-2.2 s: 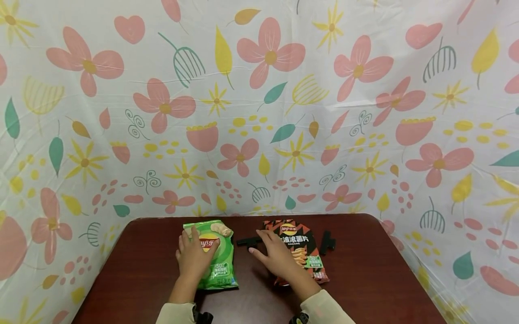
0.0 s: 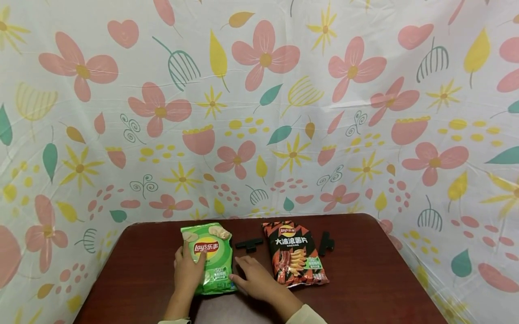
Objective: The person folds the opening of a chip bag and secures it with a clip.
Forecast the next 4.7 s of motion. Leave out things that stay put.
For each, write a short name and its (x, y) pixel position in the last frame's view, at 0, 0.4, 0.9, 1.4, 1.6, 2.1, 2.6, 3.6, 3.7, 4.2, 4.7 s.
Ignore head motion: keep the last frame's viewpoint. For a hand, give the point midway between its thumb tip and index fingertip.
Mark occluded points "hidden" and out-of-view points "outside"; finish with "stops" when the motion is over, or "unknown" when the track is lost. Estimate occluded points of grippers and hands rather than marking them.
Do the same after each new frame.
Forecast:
right hand: (240, 266) (237, 269) (236, 269) (237, 267) (237, 266) (239, 263) (242, 261) (245, 258) (245, 258) (245, 255) (246, 253)

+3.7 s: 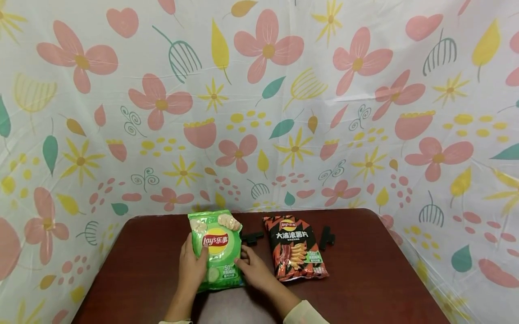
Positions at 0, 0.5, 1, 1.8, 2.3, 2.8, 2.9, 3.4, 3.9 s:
right hand: (246, 252) (246, 249) (247, 247) (251, 244) (251, 245) (251, 242) (252, 240) (251, 235) (252, 233)

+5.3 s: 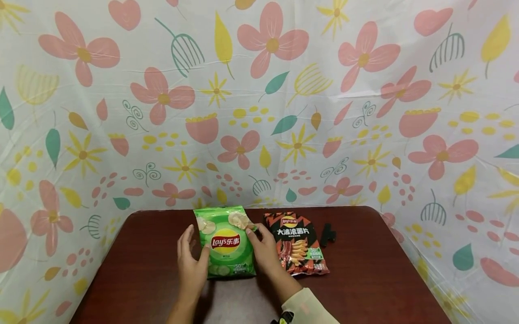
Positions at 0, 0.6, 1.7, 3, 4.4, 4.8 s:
left hand: (209, 233) (219, 226) (236, 211) (240, 217) stops

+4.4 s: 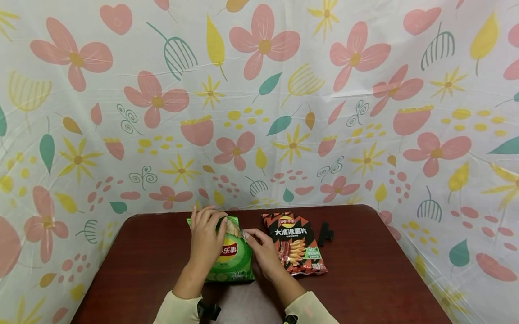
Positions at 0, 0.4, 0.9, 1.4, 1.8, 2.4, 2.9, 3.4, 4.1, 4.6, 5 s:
right hand: (251, 233) (248, 235) (248, 236) (248, 238) (248, 242) (248, 247) (248, 243) (255, 239) (253, 245) stops

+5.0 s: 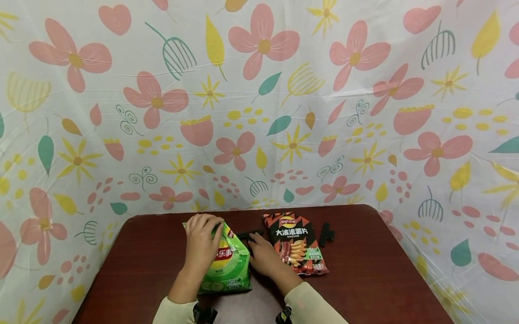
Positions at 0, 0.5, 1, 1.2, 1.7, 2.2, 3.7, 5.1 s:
right hand: (254, 247) (256, 246) (255, 243) (255, 243) (255, 240) (257, 235) stops

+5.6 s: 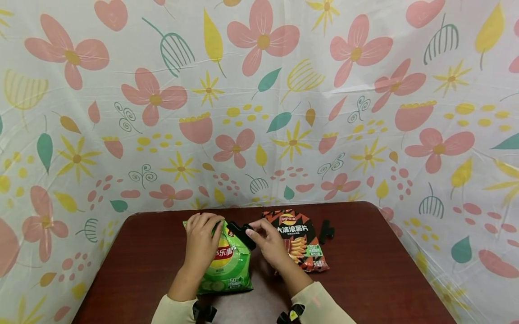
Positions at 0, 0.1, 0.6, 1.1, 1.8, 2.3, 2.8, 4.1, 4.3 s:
left hand: (233, 221) (233, 221) (233, 222) (233, 222) (233, 219) (220, 214) (214, 216) (201, 227) (206, 229)

